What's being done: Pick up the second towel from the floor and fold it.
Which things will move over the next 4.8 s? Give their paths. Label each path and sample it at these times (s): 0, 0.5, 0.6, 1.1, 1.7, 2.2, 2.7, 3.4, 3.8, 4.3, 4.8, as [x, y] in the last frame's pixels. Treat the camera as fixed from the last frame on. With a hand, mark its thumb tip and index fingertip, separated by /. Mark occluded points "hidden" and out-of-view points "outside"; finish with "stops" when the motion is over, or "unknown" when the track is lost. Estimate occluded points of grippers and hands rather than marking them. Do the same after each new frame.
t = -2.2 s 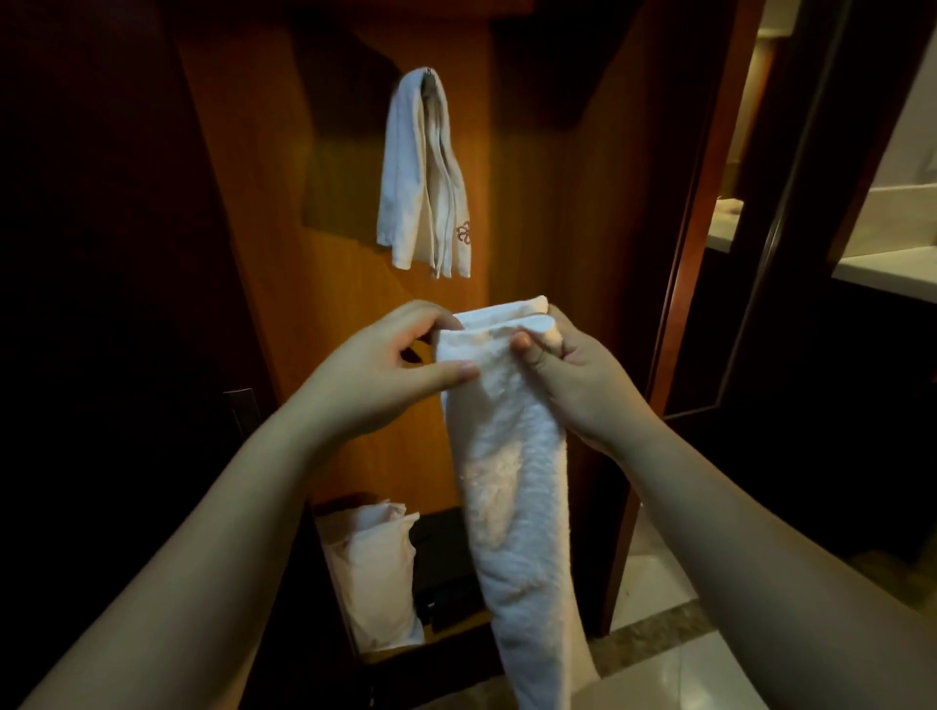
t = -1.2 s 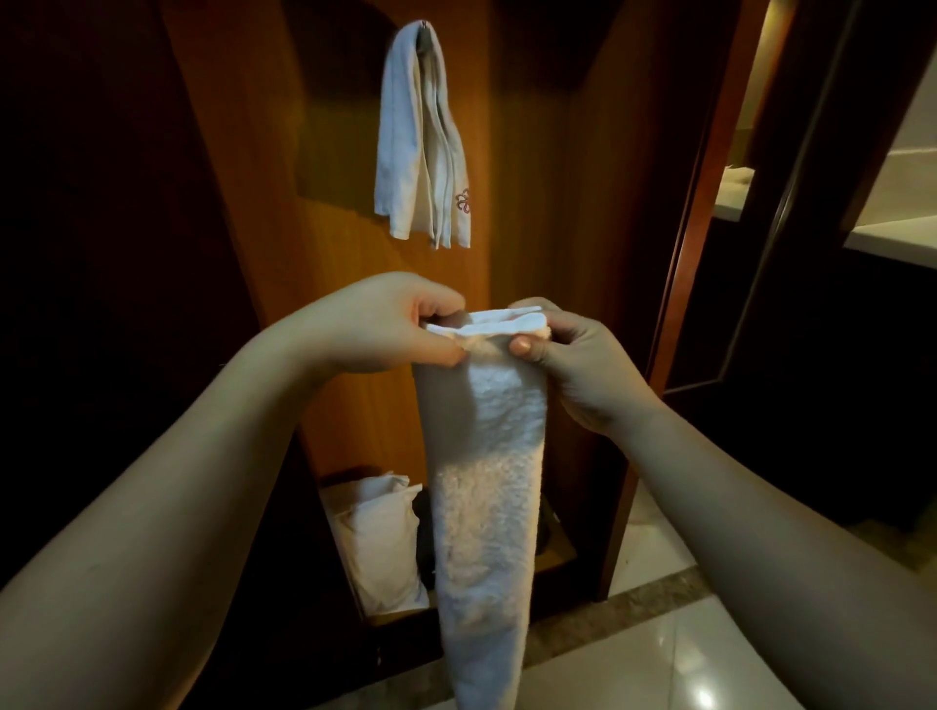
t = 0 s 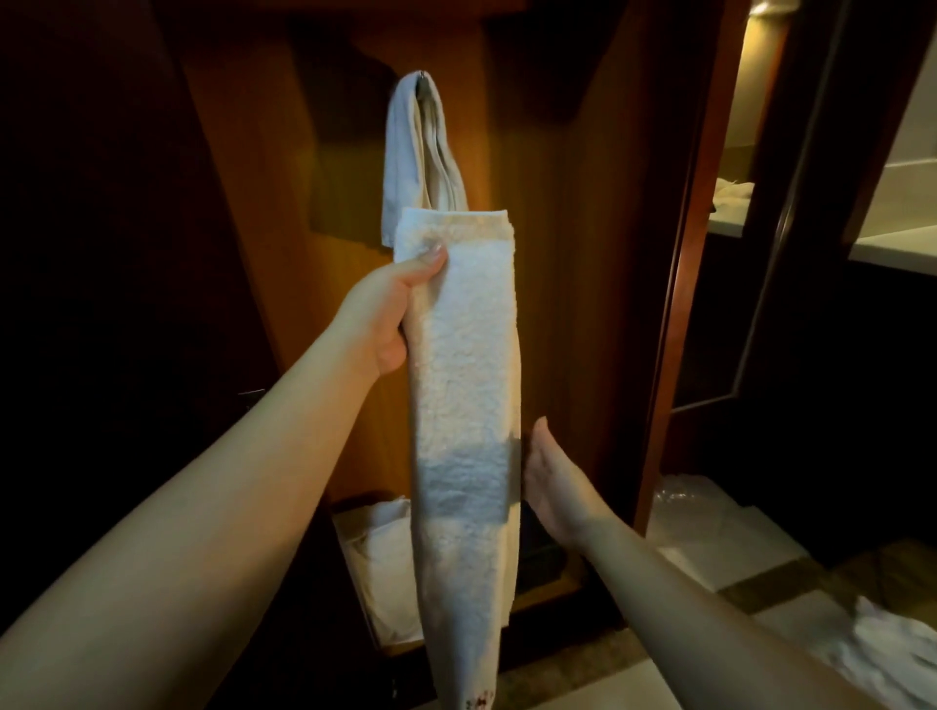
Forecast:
white towel with red flower: [464, 468] [473, 425] [479, 416] [483, 412] [475, 425] [485, 421] [527, 451] [520, 383] [507, 297] [519, 277] [546, 275]
left hand: [452, 252]/[450, 262] [444, 200]/[442, 212] [434, 187]/[438, 195] [438, 164]/[451, 170] [439, 142]/[459, 156] [417, 141]/[422, 150] [425, 193]/[418, 205] [499, 348]/[510, 363] [512, 336]/[469, 297] [431, 390]/[438, 391] [327, 373]/[329, 366]
right hand: [527, 416]/[490, 420] [489, 423]/[494, 408] [507, 413]/[497, 410] [507, 395]/[520, 366] [495, 409]/[479, 378] [508, 392]/[494, 393] [530, 443]/[495, 426] [535, 291]/[527, 313] [510, 221]/[526, 246] [585, 179]/[604, 202] [645, 197]/[666, 229]

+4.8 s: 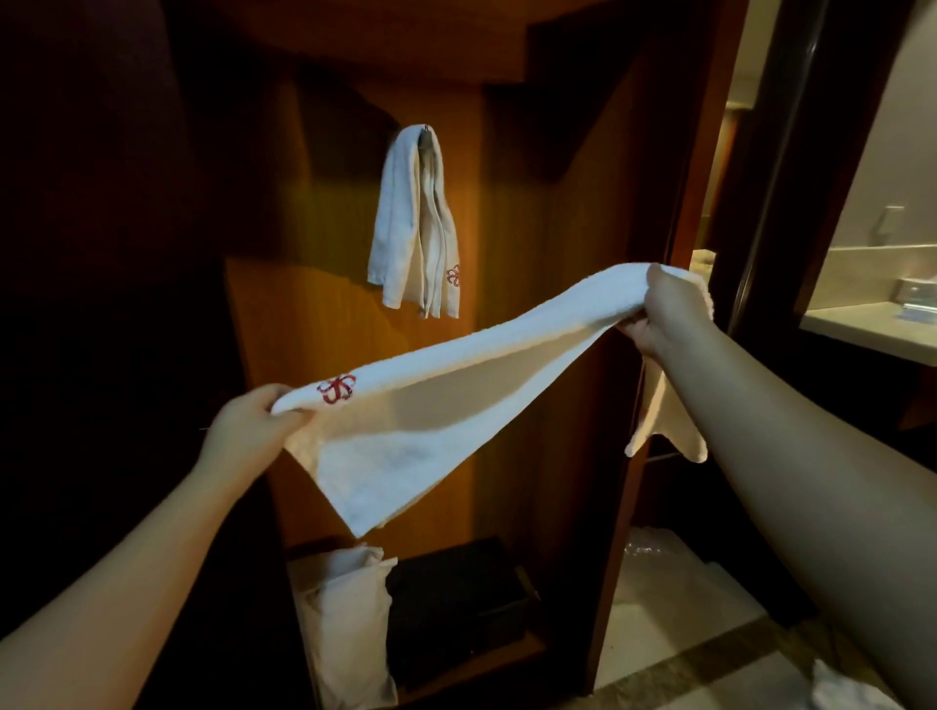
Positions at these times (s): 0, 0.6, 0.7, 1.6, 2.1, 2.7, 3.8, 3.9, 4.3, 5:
white towel with red flower: [542, 329] [520, 335] [523, 357] [532, 380] [507, 336] [463, 250] [432, 164] [427, 150] [426, 97] [414, 108]
left hand: [307, 414]/[311, 407] [272, 375]/[275, 342] [298, 392]/[314, 369] [259, 465]/[282, 485] [371, 562]/[369, 524] [491, 374]/[499, 368] [336, 184]/[337, 182] [336, 161]/[341, 162] [337, 65]/[374, 101] [364, 77]/[377, 101]
right hand: [638, 263]/[655, 293] [654, 292]/[646, 307] [665, 309]/[654, 313] [657, 317]/[655, 331] [601, 253]/[586, 274] [493, 183]/[503, 218] [539, 160]/[545, 187] [533, 147]/[539, 174] [512, 67]/[518, 104] [475, 85]/[469, 106]

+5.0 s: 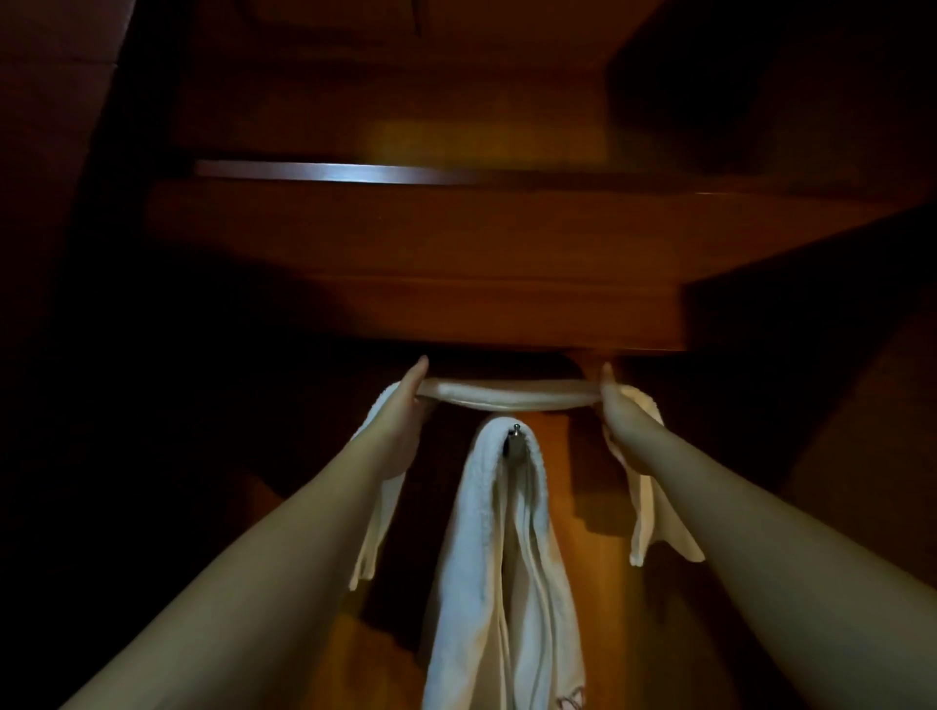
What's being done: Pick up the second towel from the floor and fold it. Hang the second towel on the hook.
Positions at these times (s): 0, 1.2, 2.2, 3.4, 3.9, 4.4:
white towel with red flower: [509, 394] [472, 456] [391, 626] hidden hidden hidden
left hand: [436, 360]/[455, 386] [474, 496]/[489, 518] outside unknown
right hand: [605, 361]/[597, 384] [539, 491]/[520, 498] outside unknown

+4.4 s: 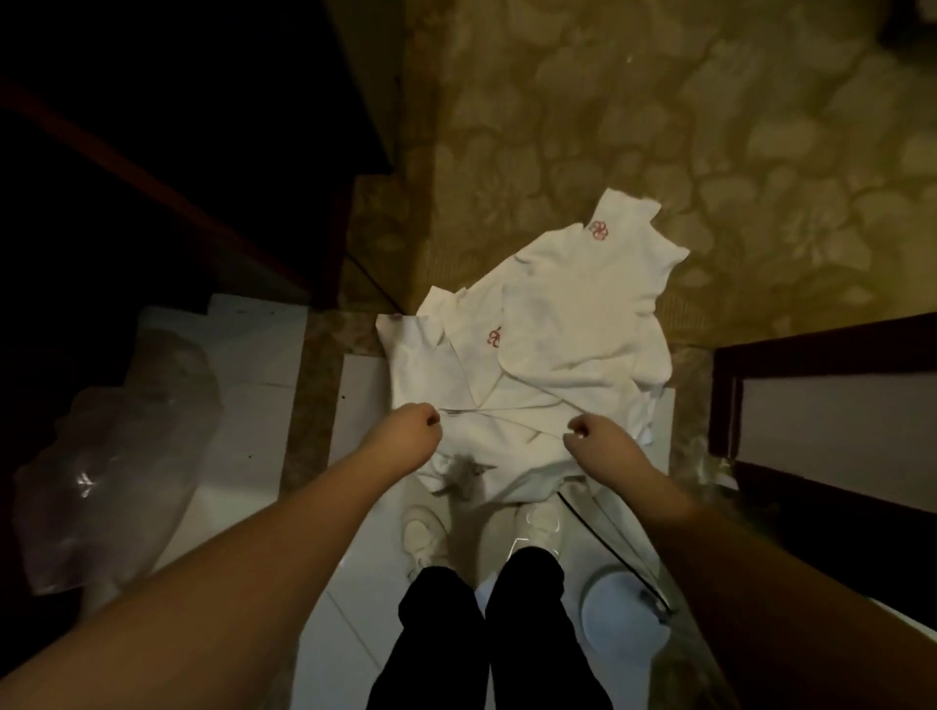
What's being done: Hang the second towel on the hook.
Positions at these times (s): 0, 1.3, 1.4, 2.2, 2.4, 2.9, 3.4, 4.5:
white towel with purple flower: [578, 329] [573, 359] [572, 366] [361, 536] [259, 581] outside hidden hidden
left hand: [437, 421]/[437, 425] [526, 385]/[537, 385] [523, 400]/[534, 405] [201, 704]/outside unknown
right hand: [564, 438]/[569, 428] [536, 417]/[538, 395] [543, 429]/[538, 421] [417, 617]/[431, 617] [385, 682]/[405, 683] unknown

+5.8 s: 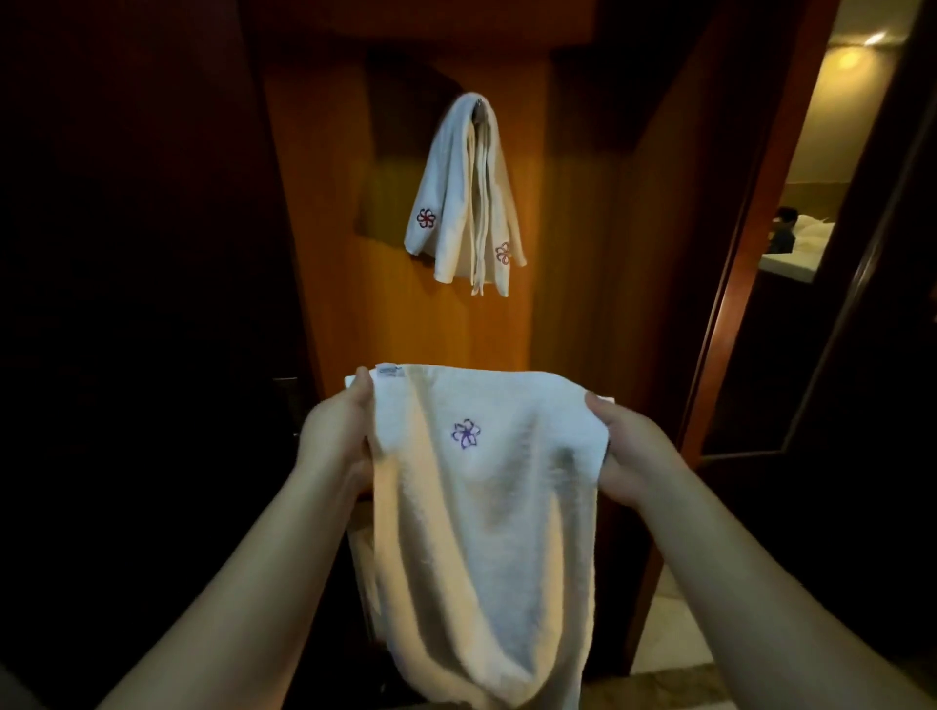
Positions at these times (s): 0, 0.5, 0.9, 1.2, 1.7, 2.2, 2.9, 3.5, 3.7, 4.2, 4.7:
white towel with purple flower: [483, 571] [507, 621] [520, 603] [517, 577] [540, 575] [528, 604] [538, 559] [547, 587] [548, 588] [545, 581] [537, 583]
left hand: [370, 367]/[394, 382] [483, 433]/[511, 437] [500, 437]/[530, 435] [503, 456]/[547, 452] [477, 474]/[466, 426] [461, 471]/[449, 465] [448, 421]/[444, 426] [464, 404]/[479, 403] [466, 405]/[480, 400] [448, 405]/[467, 420] [448, 398]/[466, 408]
right hand: [582, 401]/[558, 403] [529, 427]/[504, 420] [522, 434]/[507, 405] [513, 477]/[514, 416] [549, 417]/[532, 400] [604, 457]/[594, 468] [614, 408]/[583, 399] [672, 422]/[639, 417] [683, 423]/[645, 418] [675, 413]/[639, 407] [609, 424]/[596, 408]

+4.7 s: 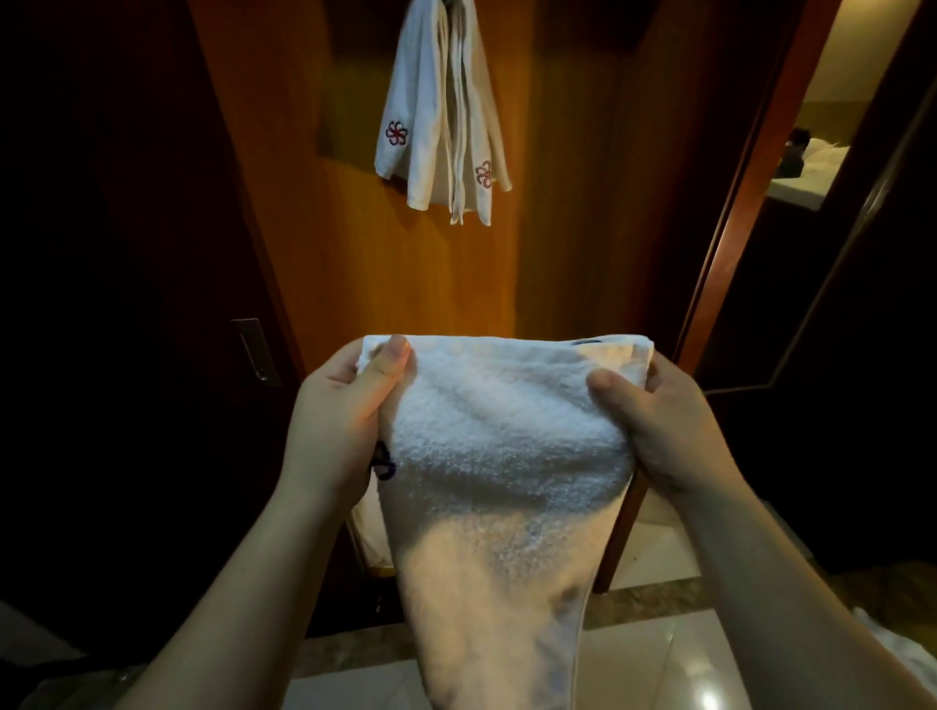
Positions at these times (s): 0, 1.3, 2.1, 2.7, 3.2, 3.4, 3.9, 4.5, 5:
white towel with purple flower: [501, 542] [477, 559] [486, 522] [512, 503] [456, 486] [454, 480] [486, 449] [491, 473] [511, 506]
left hand: [399, 337]/[421, 348] [471, 470]/[491, 472] [440, 449]/[481, 444] [497, 346]/[509, 341] [432, 257]/[443, 265] [423, 244]/[432, 250] [411, 200]/[422, 204] [429, 198]/[439, 209] [443, 270]/[421, 286]
right hand: [588, 364]/[576, 345] [493, 473]/[484, 455] [506, 418]/[482, 403] [565, 286]/[492, 305] [525, 465]/[519, 440] [467, 492]/[485, 454] [550, 415]/[518, 435] [510, 542]/[494, 501] [544, 562]/[492, 519]

